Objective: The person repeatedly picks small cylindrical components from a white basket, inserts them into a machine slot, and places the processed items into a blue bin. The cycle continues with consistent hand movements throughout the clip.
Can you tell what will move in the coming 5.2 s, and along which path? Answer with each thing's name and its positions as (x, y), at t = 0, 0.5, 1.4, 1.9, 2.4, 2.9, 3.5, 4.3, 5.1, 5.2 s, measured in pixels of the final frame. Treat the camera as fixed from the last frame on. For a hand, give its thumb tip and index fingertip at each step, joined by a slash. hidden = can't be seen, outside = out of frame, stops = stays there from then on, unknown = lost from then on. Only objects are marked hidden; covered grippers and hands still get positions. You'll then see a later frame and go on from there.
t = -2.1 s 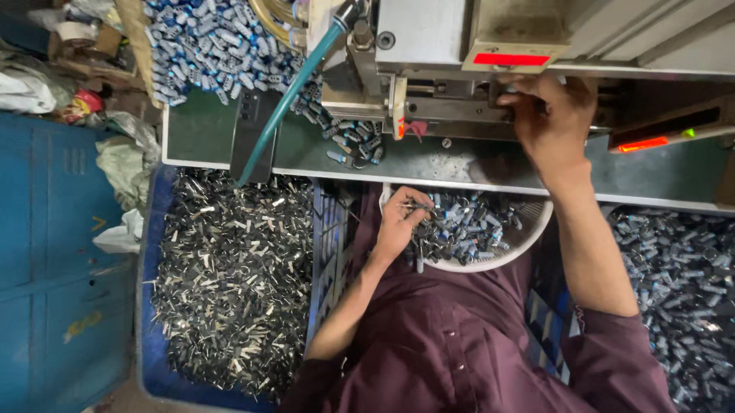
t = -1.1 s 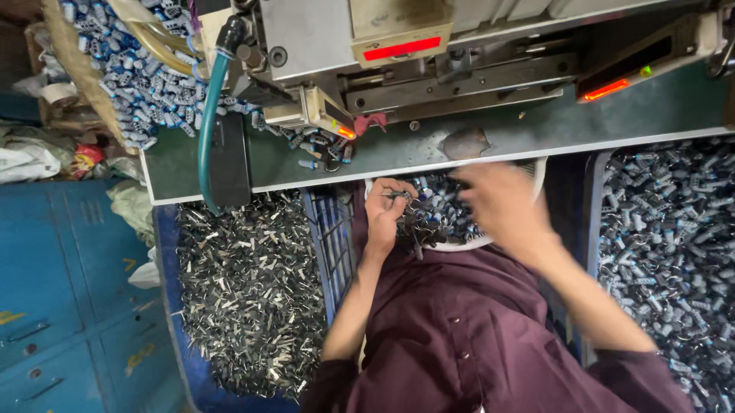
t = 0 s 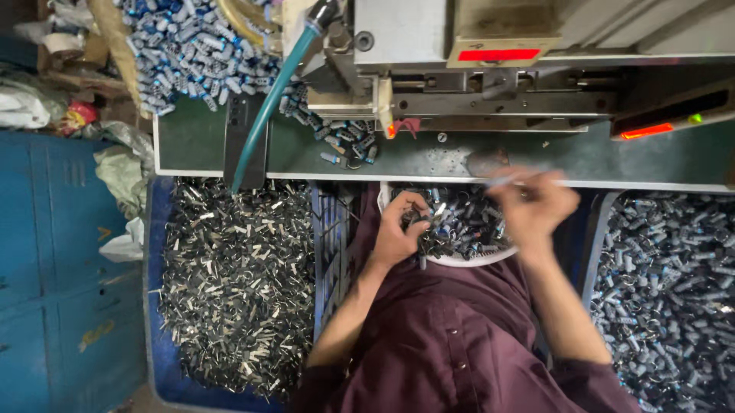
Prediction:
bunch of black and silver metal clips: (411, 218) (408, 218) (399, 226) (399, 222) (432, 235) (422, 230) (414, 217) (405, 217) (425, 224) (429, 231)
small blue cylindrical component: (498, 181) (505, 77) hidden hidden hidden hidden hidden hidden hidden hidden
small blue cylindrical component: hidden hidden hidden hidden (452, 225) (518, 85) hidden hidden hidden hidden
left hand: (428, 227)/(423, 209) (419, 228)/(415, 204) (395, 215)/(400, 203) (414, 235)/(413, 215) (438, 233)/(437, 227) (435, 229)/(438, 219) (431, 216)/(427, 213) (420, 216)/(420, 216) (437, 220)/(433, 214) (436, 226)/(434, 219)
right hand: (493, 176)/(501, 183) (516, 81)/(517, 77) (638, 160)/(638, 165) (446, 232)/(439, 222) (447, 228)/(452, 215) (534, 101)/(540, 97) (639, 146)/(646, 136) (481, 218)/(467, 199) (445, 217)/(455, 206) (444, 219)/(458, 209)

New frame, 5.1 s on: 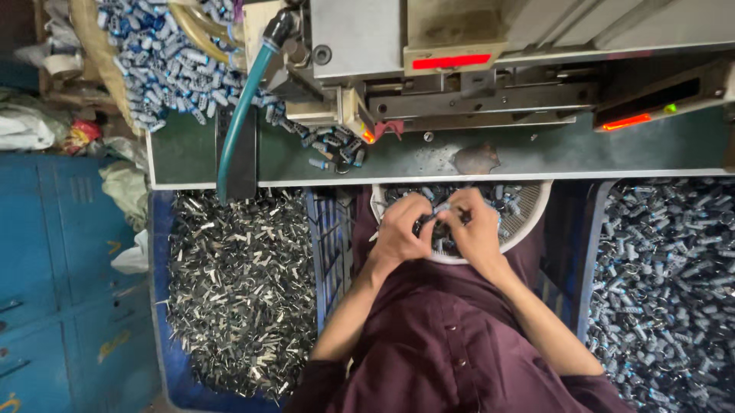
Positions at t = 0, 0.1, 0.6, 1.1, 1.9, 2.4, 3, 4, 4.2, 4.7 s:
bunch of black and silver metal clips: (420, 224) (425, 230) (417, 232) (421, 223) (398, 214) (413, 219) (429, 234) (390, 200) (388, 198) (387, 207)
small blue cylindrical component: (442, 208) (442, 212) (490, 69) hidden hidden hidden hidden hidden hidden hidden
small blue cylindrical component: hidden hidden hidden hidden hidden (440, 213) (450, 211) (479, 69) hidden hidden
left hand: (432, 219)/(428, 213) (432, 224)/(429, 217) (424, 222)/(431, 214) (438, 226)/(433, 215) (415, 222)/(404, 212) (431, 219)/(427, 204) (441, 225)/(438, 219) (394, 193)/(388, 188) (394, 193)/(389, 188) (387, 203)/(382, 198)
right hand: (442, 214)/(452, 202) (441, 216)/(455, 206) (515, 91)/(516, 81) (636, 111)/(634, 98) (451, 214)/(448, 188) (450, 213)/(444, 200) (448, 217)/(461, 203) (511, 85)/(492, 78) (567, 119)/(555, 102) unknown

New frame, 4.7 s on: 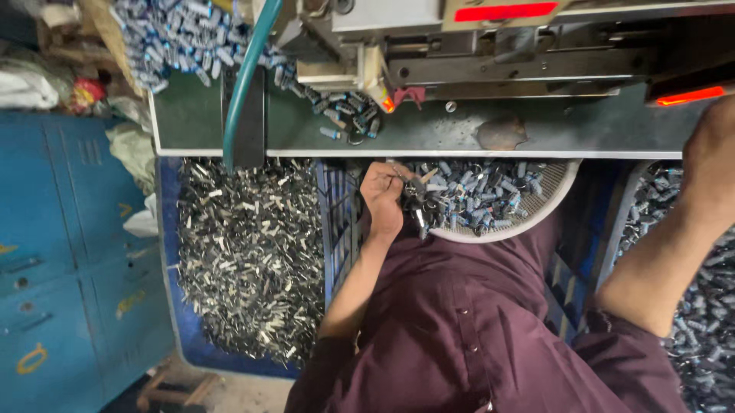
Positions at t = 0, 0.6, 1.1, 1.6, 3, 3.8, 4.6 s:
bunch of black and silver metal clips: (400, 180) (402, 191) (412, 205) (393, 207) (404, 196) (418, 201) (419, 189)
small blue cylindrical component: hidden (433, 192) (440, 200) (534, 34) hidden hidden hidden
small blue cylindrical component: hidden hidden hidden hidden hidden (450, 190) (534, 41)
left hand: (400, 176)/(395, 171) (394, 174)/(396, 176) (430, 201)/(426, 192) (397, 214)/(404, 207) (422, 197)/(422, 188) (432, 199)/(433, 188) (423, 181)/(422, 177)

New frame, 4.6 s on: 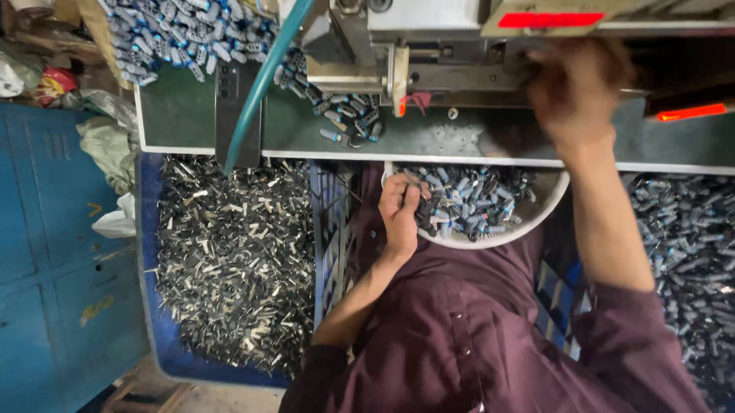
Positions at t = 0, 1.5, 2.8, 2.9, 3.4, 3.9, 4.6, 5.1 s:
bunch of black and silver metal clips: (411, 195) (406, 201) (398, 202) (395, 204) (389, 208) (411, 219) (401, 198) (425, 200)
small blue cylindrical component: hidden hidden (479, 157) (516, 104) hidden hidden hidden hidden
left hand: (416, 187)/(415, 182) (423, 203)/(419, 193) (406, 205)/(411, 199) (400, 206)/(407, 200) (400, 209)/(403, 202) (424, 223)/(427, 208) (411, 195)/(410, 189) (440, 209)/(441, 193)
right hand: (559, 68)/(564, 60) outside (487, 151)/(502, 144) (524, 103)/(538, 94) (618, 114)/(625, 92) (664, 139)/(678, 123) (424, 231)/(418, 217) (456, 199)/(455, 190)

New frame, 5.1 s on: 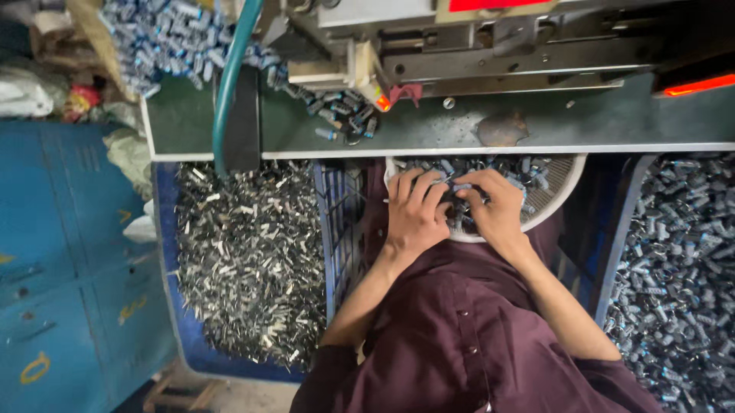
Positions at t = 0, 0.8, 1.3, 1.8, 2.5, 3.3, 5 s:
bunch of black and silver metal clips: (431, 194) (418, 191) (404, 189) (402, 189) (421, 205) (449, 208) (405, 192)
small blue cylindrical component: (462, 186) (539, 30) hidden hidden hidden hidden hidden
left hand: (447, 202)/(447, 187) (432, 187)/(428, 177) (419, 186)/(414, 179) (417, 187)/(410, 181) (438, 199)/(434, 199) (459, 206)/(457, 197) (419, 186)/(415, 183)
right hand: (465, 191)/(462, 182) (561, 48)/(569, 46) (610, 110)/(609, 94) (733, 111)/(731, 101) (463, 200)/(465, 186) (483, 199)/(487, 193) outside

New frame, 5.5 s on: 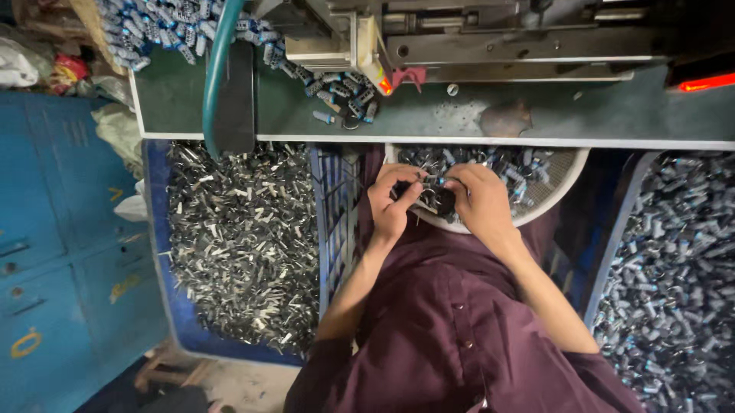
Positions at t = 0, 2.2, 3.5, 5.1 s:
bunch of black and silver metal clips: (403, 188) hidden hidden (417, 184)
left hand: (419, 184)/(416, 179) (442, 220)/(451, 202) (444, 188)/(453, 176) (442, 182)/(437, 174)
right hand: (450, 181)/(449, 174) (683, 150)/(704, 139) (581, 39)/(586, 39) (691, 127)/(711, 102)

